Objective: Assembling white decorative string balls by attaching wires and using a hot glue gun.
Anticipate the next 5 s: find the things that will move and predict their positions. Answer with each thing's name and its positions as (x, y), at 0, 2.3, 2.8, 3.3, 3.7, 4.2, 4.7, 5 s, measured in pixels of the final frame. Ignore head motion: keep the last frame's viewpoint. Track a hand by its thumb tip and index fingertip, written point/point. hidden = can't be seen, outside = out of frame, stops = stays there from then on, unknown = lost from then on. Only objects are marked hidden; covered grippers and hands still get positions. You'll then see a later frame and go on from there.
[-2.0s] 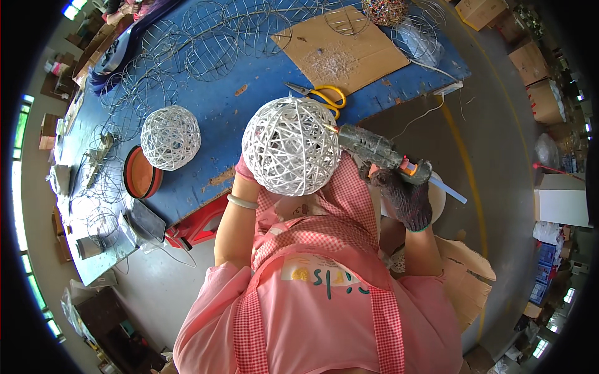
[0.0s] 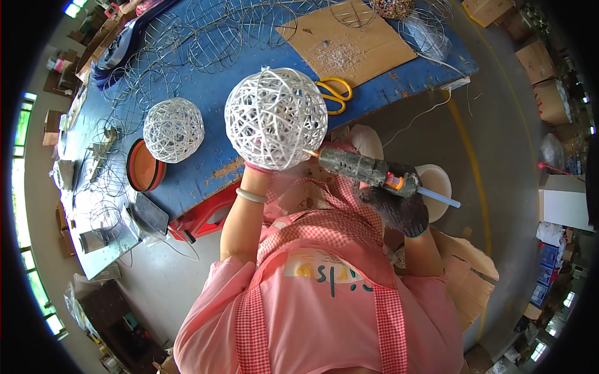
white woven string ball: hidden (308, 101) (266, 98) (253, 109) (271, 120) (275, 124) (270, 125) (268, 94)
gray hot glue gun: (365, 169) (404, 130) (397, 108) (375, 116) (324, 101) (326, 109) (341, 97) (366, 108)
right hand: (366, 192)/(368, 180) (399, 149)/(399, 136) (392, 133)/(382, 111) (375, 138)/(362, 125) (336, 123)/(329, 119) (327, 133)/(334, 125) (340, 120)/(338, 117) (365, 122)/(363, 127)

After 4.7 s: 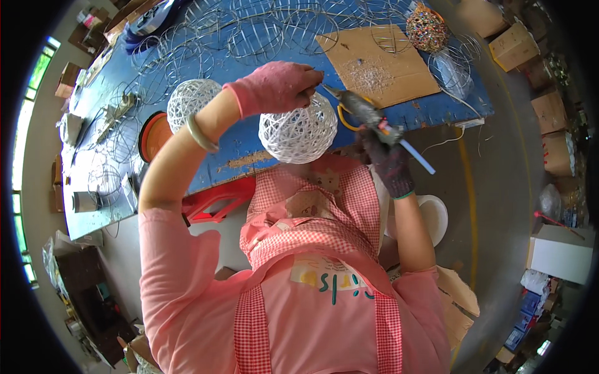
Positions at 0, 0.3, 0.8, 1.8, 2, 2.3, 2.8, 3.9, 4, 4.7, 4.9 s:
white woven string ball: (298, 126) (302, 96) (304, 113) (306, 117) (306, 117) (309, 115) (311, 115) (311, 115) (311, 116) (308, 113) (306, 110)
gray hot glue gun: (368, 115) (391, 129) (372, 139) (358, 145) (356, 145) (352, 152) (348, 150) (369, 140) (368, 140) (376, 154) (370, 155)
left hand: (315, 90)/(314, 84) (309, 52)/(302, 57) (299, 69)/(291, 77) (298, 74)/(301, 75) (294, 75)/(298, 76) (297, 74)/(300, 77) (299, 74)/(301, 78) (293, 76)/(297, 81) (293, 76)/(297, 81) (285, 74)/(288, 77) (279, 70)/(283, 74)
right hand: (363, 136)/(360, 133) (388, 142)/(384, 147) (367, 164)/(364, 155) (351, 164)/(362, 156) (348, 166)/(360, 157) (347, 170)/(355, 159) (341, 167)/(352, 159) (368, 155)/(369, 150) (366, 155)/(369, 150) (368, 167)/(372, 161) (370, 173)/(371, 159)

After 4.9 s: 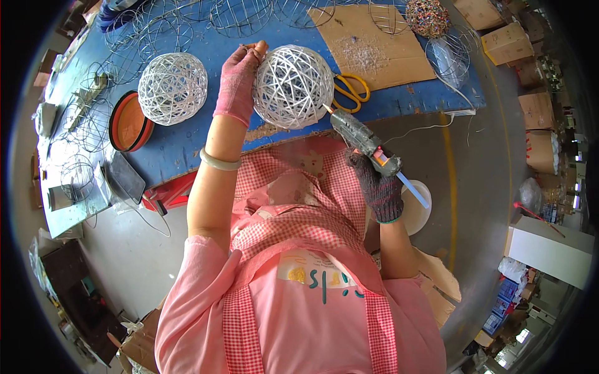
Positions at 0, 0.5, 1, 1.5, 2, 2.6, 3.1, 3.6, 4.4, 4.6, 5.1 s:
white woven string ball: (293, 87) (290, 82) (290, 81) (292, 80) (291, 81) (292, 79) (296, 79) (294, 78) (299, 79) (307, 82) (307, 79)
gray hot glue gun: (361, 139) (347, 137) (339, 138) (335, 141) (350, 138) (352, 136) (375, 126) (347, 139) (339, 136) (347, 137) (394, 140)
left hand: (265, 42)/(270, 47) (259, 37)/(267, 43) (258, 36)/(268, 42) (259, 36)/(268, 41) (258, 36)/(267, 41) (258, 38)/(267, 40) (260, 39)/(268, 43) (260, 37)/(268, 43) (269, 40)/(275, 44) (286, 46)/(288, 43) (262, 39)/(281, 34)
right hand: (362, 158)/(362, 143) (341, 155)/(344, 146) (332, 159)/(342, 147) (330, 158)/(337, 148) (342, 156)/(350, 149) (342, 155)/(355, 148) (383, 145)/(372, 133) (364, 150)/(354, 139) (338, 158)/(341, 139) (348, 155)/(347, 140) (416, 157)/(391, 142)

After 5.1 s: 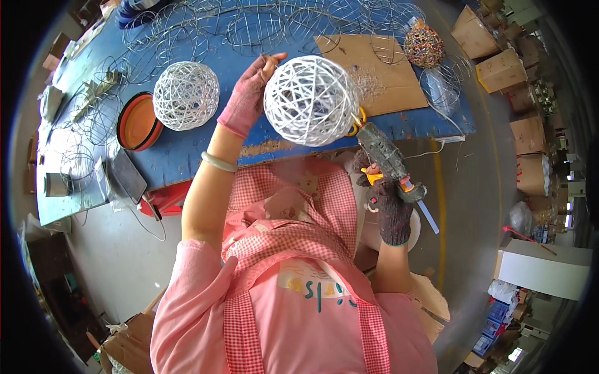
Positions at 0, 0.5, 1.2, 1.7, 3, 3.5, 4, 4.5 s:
white woven string ball: (311, 100) (315, 106) (314, 104) (315, 101) (321, 97) (311, 96) (286, 74) (289, 71)
white woven string ball: (186, 95) (186, 95) (186, 95) (186, 95) (186, 95) (186, 95) (186, 95) (195, 106)
gray hot glue gun: (387, 159) (367, 169) (361, 164) (362, 167) (359, 165) (412, 133) (390, 92) hidden
left hand: (275, 59)/(291, 56) (276, 67)/(292, 65) (274, 68)/(289, 68) (273, 68)/(287, 69) (277, 67)/(286, 71) (269, 64)/(281, 66) (264, 48)/(261, 45) (218, 120)/(200, 98)
right hand: (407, 175)/(384, 161) (355, 192)/(364, 176) (348, 182)/(359, 171) (353, 184)/(358, 174) (350, 180)/(355, 169) (418, 146)/(403, 147) (410, 86)/(397, 94) (323, 79)/(324, 79)

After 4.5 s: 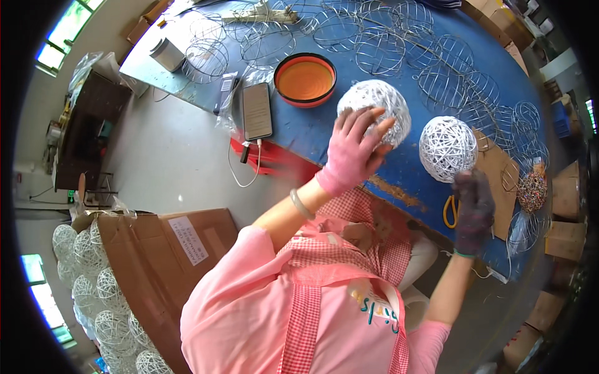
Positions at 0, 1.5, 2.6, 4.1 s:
white woven string ball: (373, 112) (414, 207) (407, 249) (371, 373)
left hand: (386, 142)/(391, 115) (398, 212)/(414, 166) (394, 251)/(414, 228) (417, 263)/(412, 262)
right hand: (474, 177)/(472, 175) (421, 233)/(457, 214) (386, 267)/(427, 245) (428, 305)/(437, 302)

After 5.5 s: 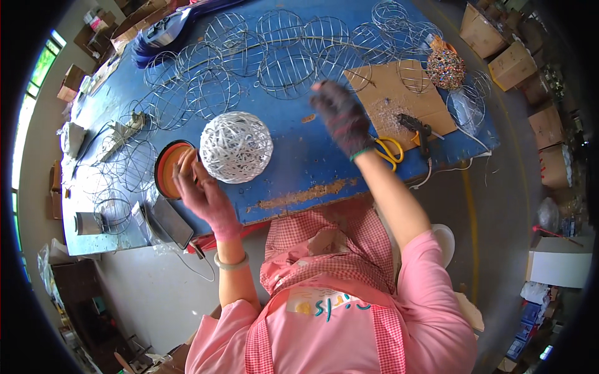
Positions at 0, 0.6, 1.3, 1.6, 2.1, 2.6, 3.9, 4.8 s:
bare wire sphere frame: (343, 68) (342, 112) (326, 134) (326, 134) (326, 134) (326, 134) (335, 162) (340, 166)
white string strip: hidden hidden hidden (416, 217) (361, 244) (362, 175) (412, 212) (397, 213)
left hand: (206, 162)/(203, 150) (304, 169)/(304, 161) (282, 151)/(270, 131) (295, 177)/(288, 160) (366, 218)/(371, 209) (371, 243)/(380, 238) (302, 157)/(319, 146) (331, 161)/(331, 154)
right hand: (320, 100)/(324, 90) (374, 131)/(374, 132) (410, 242)/(410, 238) (418, 226)/(418, 228) (375, 273)/(374, 270) (403, 229)/(397, 210) (394, 173)/(392, 168) (357, 153)/(358, 148)

